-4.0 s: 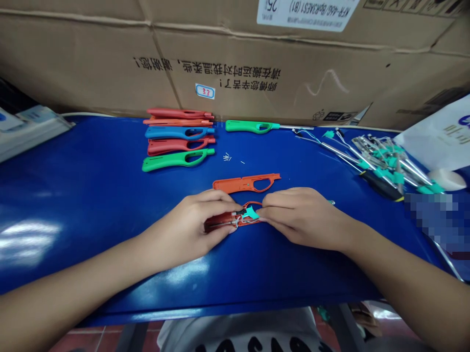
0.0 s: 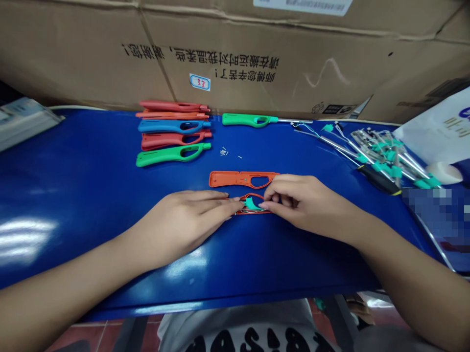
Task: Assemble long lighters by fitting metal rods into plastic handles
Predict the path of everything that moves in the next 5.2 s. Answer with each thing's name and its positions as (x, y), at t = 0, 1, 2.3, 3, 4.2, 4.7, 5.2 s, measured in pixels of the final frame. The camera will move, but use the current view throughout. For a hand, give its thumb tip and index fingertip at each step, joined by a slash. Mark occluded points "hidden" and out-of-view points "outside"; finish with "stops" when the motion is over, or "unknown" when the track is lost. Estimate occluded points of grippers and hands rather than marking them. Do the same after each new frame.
left hand: (228, 220)/(243, 209) (226, 220)/(246, 211) (220, 212)/(223, 208) (217, 209)/(219, 210) (220, 208)/(225, 201) (216, 196)/(228, 182) (220, 201)/(225, 178)
right hand: (263, 204)/(268, 207) (278, 189)/(264, 184) (276, 206)/(273, 202) (275, 203)/(278, 202) (304, 155)/(314, 162) (272, 187)/(273, 188) (273, 180)/(265, 170)

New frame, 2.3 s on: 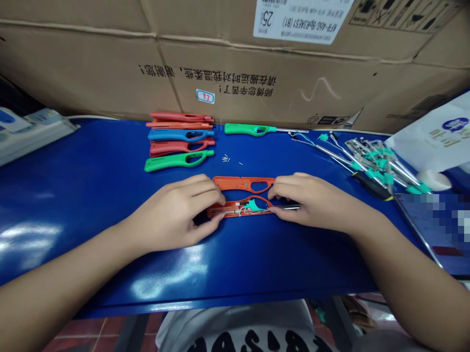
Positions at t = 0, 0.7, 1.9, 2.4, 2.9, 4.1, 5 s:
orange handle cover half: (245, 183) (245, 183) (245, 183) (248, 181) (246, 191) (244, 203) (243, 203)
left hand: (223, 214)/(226, 210) (220, 211)/(221, 212) (222, 210)/(227, 204) (219, 199)/(230, 186) (223, 203)/(228, 182) (225, 215)/(229, 202) (227, 215)/(235, 200)
right hand: (275, 210)/(272, 206) (274, 207)/(276, 206) (301, 162)/(310, 168) (271, 192)/(271, 192) (271, 184)/(264, 176) (258, 215)/(253, 199) (260, 210)/(250, 195)

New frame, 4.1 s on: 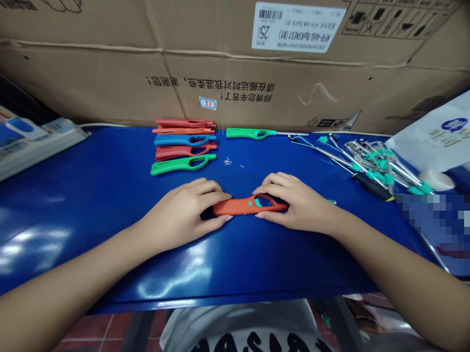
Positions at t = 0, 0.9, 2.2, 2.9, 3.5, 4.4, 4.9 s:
orange lighter body with metal rod: (245, 209) (244, 208) (248, 205) (248, 204) (246, 205) (244, 196) (242, 198)
orange handle cover half: (245, 204) (244, 204) (248, 201) (248, 200) (246, 201) (244, 193) (242, 196)
left hand: (227, 216)/(231, 204) (229, 216)/(236, 202) (225, 210)/(232, 193) (232, 210)/(238, 196) (230, 210)/(236, 198) (222, 202)/(229, 191) (227, 188)/(229, 203)
right hand: (259, 216)/(254, 200) (261, 211)/(251, 196) (265, 209)/(258, 196) (263, 207)/(253, 191) (261, 208)/(253, 195) (269, 200)/(262, 193) (261, 205)/(258, 184)

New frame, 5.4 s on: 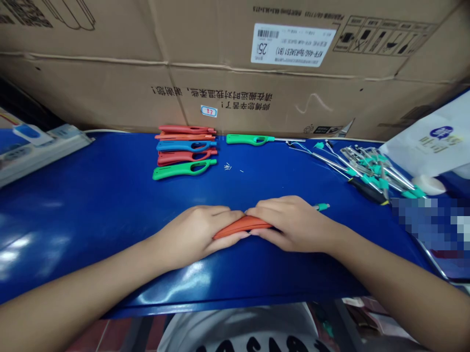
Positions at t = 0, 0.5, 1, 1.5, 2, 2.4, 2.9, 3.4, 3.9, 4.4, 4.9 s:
orange lighter body with metal rod: (244, 226) (242, 213) (241, 208) (242, 217) (234, 192) (235, 200) (236, 203) (237, 212) (239, 213) (240, 202) (241, 202)
orange handle cover half: (244, 223) (242, 211) (241, 206) (242, 215) (234, 191) (235, 198) (236, 201) (237, 210) (239, 211) hidden hidden
left hand: (245, 237)/(249, 224) (237, 225)/(243, 216) (231, 218)/(238, 208) (238, 226)/(242, 215) (223, 205)/(224, 197) (226, 207)/(232, 195) (229, 211)/(237, 197) (233, 222)/(237, 217) (229, 220)/(239, 208) (227, 211)/(233, 195) (230, 214)/(229, 203)
right hand: (254, 231)/(248, 220) (262, 216)/(265, 210) (266, 209)/(275, 211) (258, 220)/(261, 219) (292, 187)/(288, 178) (277, 198)/(267, 192) (268, 204)/(265, 199) (265, 212)/(263, 211) (265, 212)/(265, 210) (275, 199)/(278, 196) (276, 200)/(276, 197)

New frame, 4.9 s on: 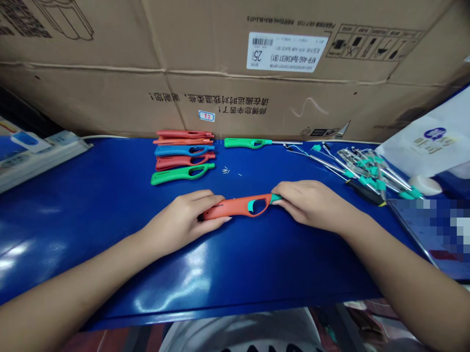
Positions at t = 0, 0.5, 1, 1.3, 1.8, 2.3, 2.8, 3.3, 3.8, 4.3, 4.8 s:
orange lighter body with metal rod: (239, 206) (241, 206) (243, 205) (239, 203) (239, 202) (242, 205) (244, 206) (249, 210) (249, 211) (249, 212) (260, 220)
black and yellow screwdriver: (361, 189) (361, 189) (361, 189) (361, 189) (355, 183) (350, 179) (346, 175) (291, 175) (280, 182) (282, 180) (302, 161)
left hand: (228, 219)/(227, 207) (229, 217)/(231, 199) (225, 213)/(230, 198) (222, 211)/(224, 199) (219, 210)/(221, 197) (223, 214)/(224, 202) (224, 214)/(224, 203) (228, 220)/(231, 208) (230, 222)/(232, 208) (230, 222)/(233, 209) (244, 242)/(244, 216)
right hand: (274, 203)/(275, 200) (274, 203)/(280, 204) (273, 207)/(274, 204) (274, 208)/(272, 196) (307, 175)/(308, 169) (336, 176)/(341, 165) (344, 180)/(337, 178) (285, 175)/(281, 168) (277, 184)/(271, 181) (277, 182)/(271, 178) (307, 142)/(310, 144)

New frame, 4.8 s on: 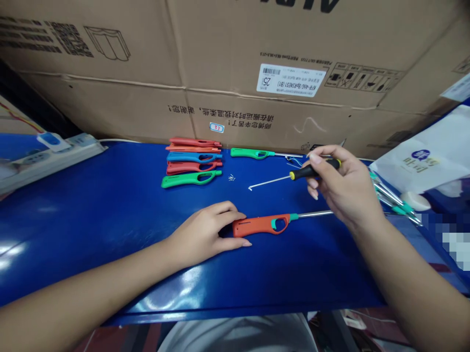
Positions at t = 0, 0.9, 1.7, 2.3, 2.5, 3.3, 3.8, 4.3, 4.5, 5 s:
orange lighter body with metal rod: (264, 225) (262, 223) (262, 223) (258, 226) (258, 225) (258, 230) (257, 230) (258, 232) (260, 234) (262, 234)
black and yellow screwdriver: (305, 172) (277, 185) (280, 187) (282, 209) (286, 204) (282, 212) (278, 214) (274, 213) (276, 215) (278, 213)
small silver screw: (250, 189) (239, 219) (239, 222) (239, 235) (239, 226) (240, 233) hidden hidden hidden hidden
left hand: (249, 245)/(249, 221) (242, 222)/(246, 221) (244, 226)/(243, 226) (249, 250)/(249, 231) (244, 246)/(250, 216) (246, 247)/(253, 226) (247, 246)/(253, 227) (251, 247)/(257, 230) (253, 250)/(260, 235) (252, 251)/(259, 233)
right hand: (309, 157)/(312, 158) (280, 168)/(280, 179) (286, 171)/(287, 174) (282, 217)/(274, 193) (286, 210)/(282, 186) (273, 227)/(271, 198) (269, 227)/(267, 196) (268, 231)/(268, 193) (263, 231)/(260, 192) (280, 224)/(273, 182)

